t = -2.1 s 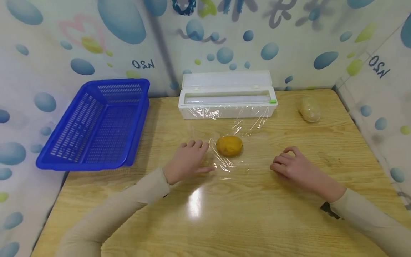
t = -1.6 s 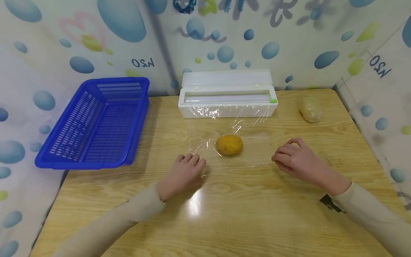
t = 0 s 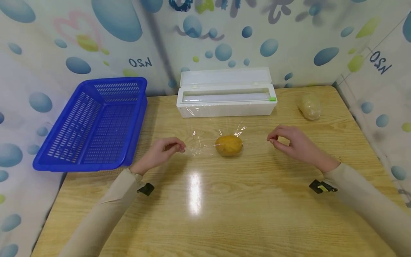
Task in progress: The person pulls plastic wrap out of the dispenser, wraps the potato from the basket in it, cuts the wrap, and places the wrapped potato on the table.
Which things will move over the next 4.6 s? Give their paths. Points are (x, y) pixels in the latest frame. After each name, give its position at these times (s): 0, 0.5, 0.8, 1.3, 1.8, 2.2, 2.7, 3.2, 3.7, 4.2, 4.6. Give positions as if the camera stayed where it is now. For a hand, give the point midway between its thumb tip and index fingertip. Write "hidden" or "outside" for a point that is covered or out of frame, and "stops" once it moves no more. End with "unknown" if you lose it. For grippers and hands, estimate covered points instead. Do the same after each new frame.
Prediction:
left hand: (179, 147) (183, 141) (184, 143) (186, 143) (186, 145) (188, 144) (190, 149) (190, 153) (197, 150) (202, 150) (203, 148)
right hand: (267, 142) (264, 134) (262, 135) (259, 140) (259, 140) (257, 139) (252, 140) (255, 144) (248, 142) (246, 144) (244, 140)

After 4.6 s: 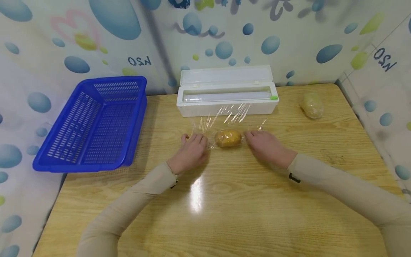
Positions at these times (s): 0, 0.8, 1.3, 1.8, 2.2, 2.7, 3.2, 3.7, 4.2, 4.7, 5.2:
yellow-brown potato: (228, 138) (227, 138) (228, 139) (227, 139) (227, 136) (228, 131) (229, 129) (228, 125) (229, 123) (228, 121) (228, 120)
clear plastic wrap sheet: (228, 128) (227, 128) (228, 129) (227, 129) (227, 127) (228, 125) (228, 123) (229, 120) (229, 118) stops
left hand: (204, 148) (209, 145) (212, 144) (216, 142) (215, 137) (208, 132) (221, 130) (218, 126) (217, 124) (213, 120) (218, 120)
right hand: (245, 140) (243, 138) (240, 142) (230, 141) (230, 137) (231, 130) (231, 125) (234, 122) (233, 124) (233, 121) (233, 120)

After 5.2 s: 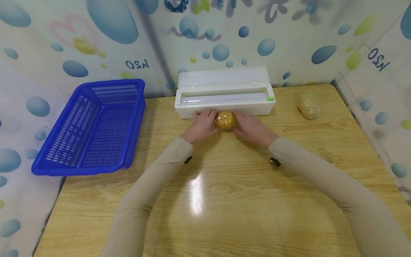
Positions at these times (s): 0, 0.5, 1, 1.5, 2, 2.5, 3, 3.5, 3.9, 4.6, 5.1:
clear plastic wrap sheet: (225, 118) (226, 117) (215, 119) (215, 119) (215, 119) (215, 119) (215, 119) (215, 119) (215, 119) (228, 120) (229, 120)
left hand: (215, 121) (216, 121) (215, 119) (242, 105) (264, 99) (264, 99) (265, 99) (265, 101) (260, 100) (221, 101) (215, 103)
right hand: (230, 121) (231, 119) (265, 104) stops

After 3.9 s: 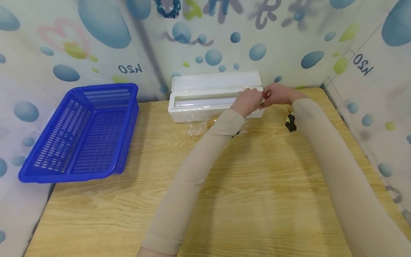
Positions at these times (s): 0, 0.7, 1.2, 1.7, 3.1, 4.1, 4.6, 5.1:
yellow-brown potato: (213, 122) (213, 122) (213, 122) (213, 122) (213, 122) (219, 139) stops
clear plastic wrap sheet: (207, 123) (221, 123) (222, 123) (219, 123) (219, 122) (221, 137) (221, 139) (222, 143)
left hand: (252, 103) (214, 104) (208, 106) (167, 108) (176, 109) (189, 133) (187, 143) (190, 149)
right hand: (256, 104) (255, 105) (255, 105) (255, 105) (257, 107) (255, 127) (258, 135) (262, 149)

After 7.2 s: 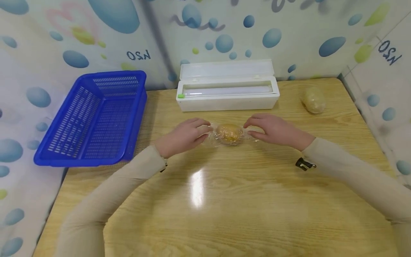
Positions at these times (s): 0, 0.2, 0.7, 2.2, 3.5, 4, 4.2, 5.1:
yellow-brown potato: (230, 133) (229, 132) (229, 129) (226, 124) (231, 122) stops
clear plastic wrap sheet: (230, 133) (229, 133) (229, 129) (226, 124) (232, 122) stops
left hand: (208, 134) (218, 132) (221, 131) (221, 117) (225, 122) (225, 121) (226, 121) (229, 121)
right hand: (244, 132) (230, 132) (229, 129) (229, 122) (237, 119) stops

